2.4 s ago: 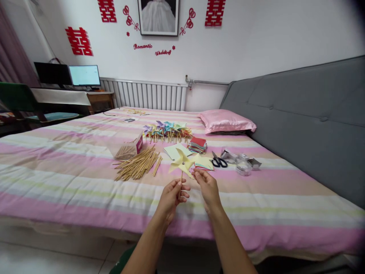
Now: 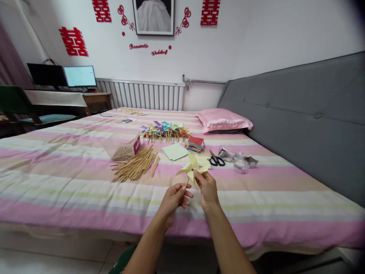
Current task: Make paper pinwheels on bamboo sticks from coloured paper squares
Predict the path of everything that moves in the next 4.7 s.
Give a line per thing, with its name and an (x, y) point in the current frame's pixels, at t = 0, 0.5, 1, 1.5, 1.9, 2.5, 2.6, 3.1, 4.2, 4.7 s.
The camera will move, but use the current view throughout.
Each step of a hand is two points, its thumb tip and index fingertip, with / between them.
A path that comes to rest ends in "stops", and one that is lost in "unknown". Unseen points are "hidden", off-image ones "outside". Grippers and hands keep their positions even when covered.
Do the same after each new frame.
left hand: (189, 186)/(191, 187) (191, 187)/(193, 189) (190, 187)/(192, 189) (188, 190)/(190, 192) (187, 192)/(190, 193) (185, 194)/(188, 195) (185, 193)/(187, 196) (185, 194)/(187, 196) (184, 197)/(188, 196) (183, 197)/(187, 197)

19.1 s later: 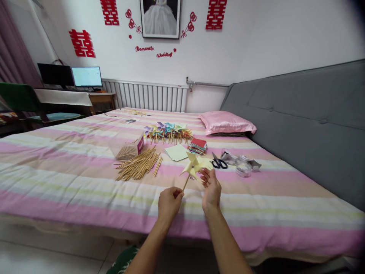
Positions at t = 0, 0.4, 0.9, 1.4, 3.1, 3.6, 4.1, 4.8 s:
yellow paper pinwheel on bamboo stick: (193, 167) (171, 158) (157, 157) (164, 155) hidden (166, 126) (167, 126) (169, 127)
left hand: (181, 193)/(184, 195) (171, 187)/(171, 188) (162, 185)/(161, 186) (166, 179)/(166, 181) unknown
right hand: (212, 170)/(204, 170) (200, 172)/(198, 173) (198, 173)/(198, 174) (198, 171)/(198, 173) (198, 166)/(197, 172) (199, 165)/(197, 172) (200, 164)/(198, 170) (211, 149)/(211, 147)

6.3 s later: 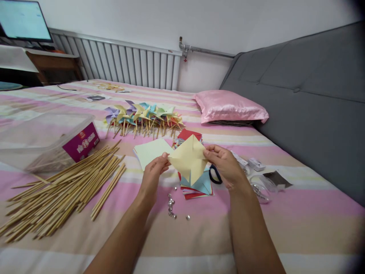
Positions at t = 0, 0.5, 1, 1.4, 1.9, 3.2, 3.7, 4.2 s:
yellow paper square with diagonal cuts: (189, 158) (177, 161) (182, 164) (177, 161) (175, 172) (172, 172) (174, 173) (175, 173)
left hand: (166, 153)/(173, 156) (179, 163)/(178, 161) (183, 168)/(180, 168) (157, 154)/(177, 162) (171, 164)/(172, 159) (173, 164)/(176, 168) (174, 165)/(177, 170) (175, 167)/(178, 170)
right hand: (204, 151)/(204, 152) (187, 156)/(191, 153) (190, 154)/(190, 154) (186, 164)/(188, 162) (185, 176)/(185, 173) (180, 174)/(181, 177) (180, 173)/(182, 175) (180, 172)/(183, 174)

